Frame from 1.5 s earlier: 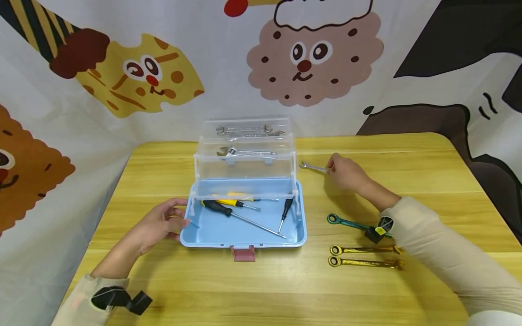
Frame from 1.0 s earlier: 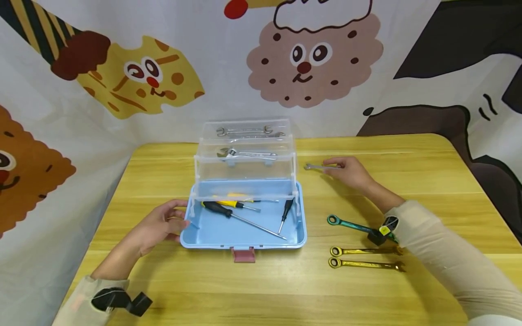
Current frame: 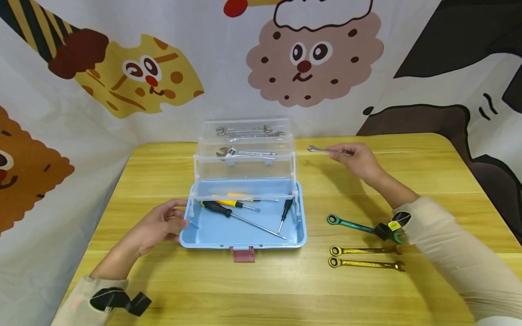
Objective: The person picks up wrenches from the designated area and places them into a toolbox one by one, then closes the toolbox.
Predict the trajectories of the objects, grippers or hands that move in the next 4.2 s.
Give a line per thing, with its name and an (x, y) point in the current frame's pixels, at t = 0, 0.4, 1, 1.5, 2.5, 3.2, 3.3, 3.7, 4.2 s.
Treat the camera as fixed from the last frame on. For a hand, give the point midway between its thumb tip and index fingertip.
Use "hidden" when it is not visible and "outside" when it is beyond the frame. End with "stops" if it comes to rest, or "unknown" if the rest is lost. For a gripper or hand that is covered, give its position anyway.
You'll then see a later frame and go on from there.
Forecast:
small silver wrench: (330, 151) (331, 142) (313, 134) (284, 137) (265, 139) (265, 136) (264, 137) (264, 142) (263, 145)
right hand: (331, 152) (331, 143) (313, 136) (284, 138) (267, 140) (280, 130) (280, 132) (282, 138) (282, 139)

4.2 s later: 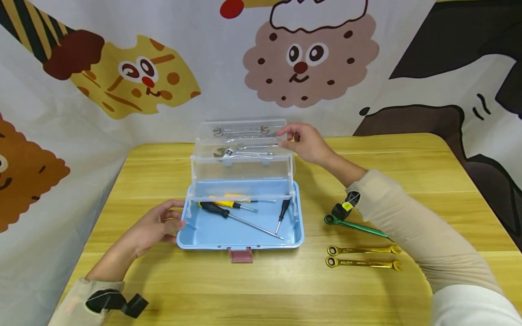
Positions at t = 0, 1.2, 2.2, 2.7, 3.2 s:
right hand: (279, 140) (303, 157) (337, 204) (348, 214) (362, 224)

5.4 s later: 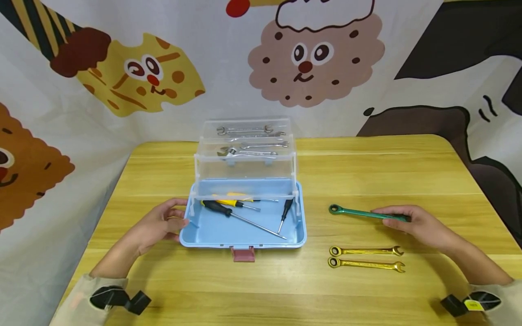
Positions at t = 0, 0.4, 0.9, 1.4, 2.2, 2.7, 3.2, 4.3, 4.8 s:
green ratchet wrench: (369, 214) (370, 211) (368, 199) (361, 190) (333, 178) (310, 178) (281, 175) (257, 168) (252, 169)
right hand: (380, 217) (382, 214) (379, 203) (372, 194) (344, 183) (320, 181) (291, 177) (276, 168) (275, 176)

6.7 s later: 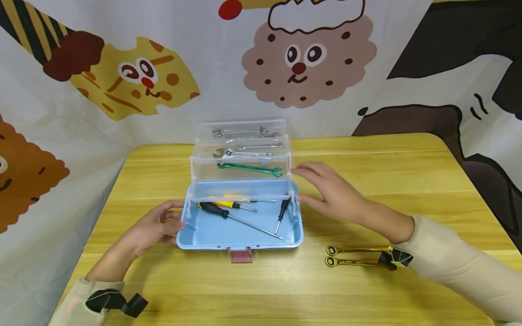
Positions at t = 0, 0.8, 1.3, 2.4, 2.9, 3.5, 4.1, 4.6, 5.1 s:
gold ratchet wrench: (362, 250) (362, 250) (362, 250) (362, 250) (362, 250) (362, 248) (367, 242) (367, 236) (363, 228)
right hand: (295, 185) (332, 210) (350, 217) (371, 237) (377, 249) (383, 251) (380, 242) (377, 239) (373, 231)

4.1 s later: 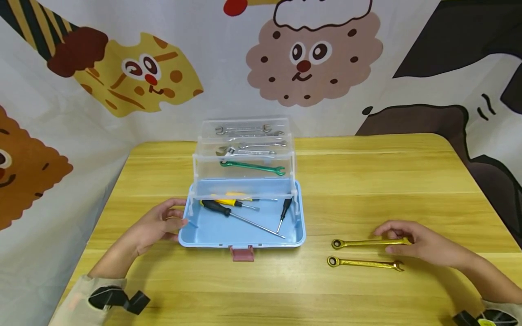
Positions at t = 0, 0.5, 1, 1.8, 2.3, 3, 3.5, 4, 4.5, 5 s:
gold ratchet wrench: (370, 243) (370, 237) (367, 229) (359, 208) (347, 198) (328, 183) (308, 177) (288, 173) (266, 172) (251, 171)
right hand: (383, 243) (380, 240) (376, 232) (367, 212) (357, 202) (337, 186) (315, 179) (295, 176) (272, 174) (256, 172)

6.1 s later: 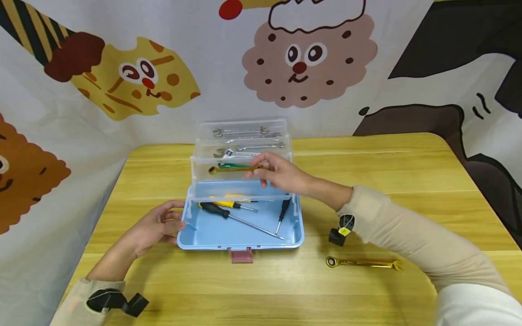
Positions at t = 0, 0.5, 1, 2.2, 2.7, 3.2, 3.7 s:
right hand: (254, 168) (254, 174) (255, 174) (282, 192) (310, 208) (333, 232) (359, 251)

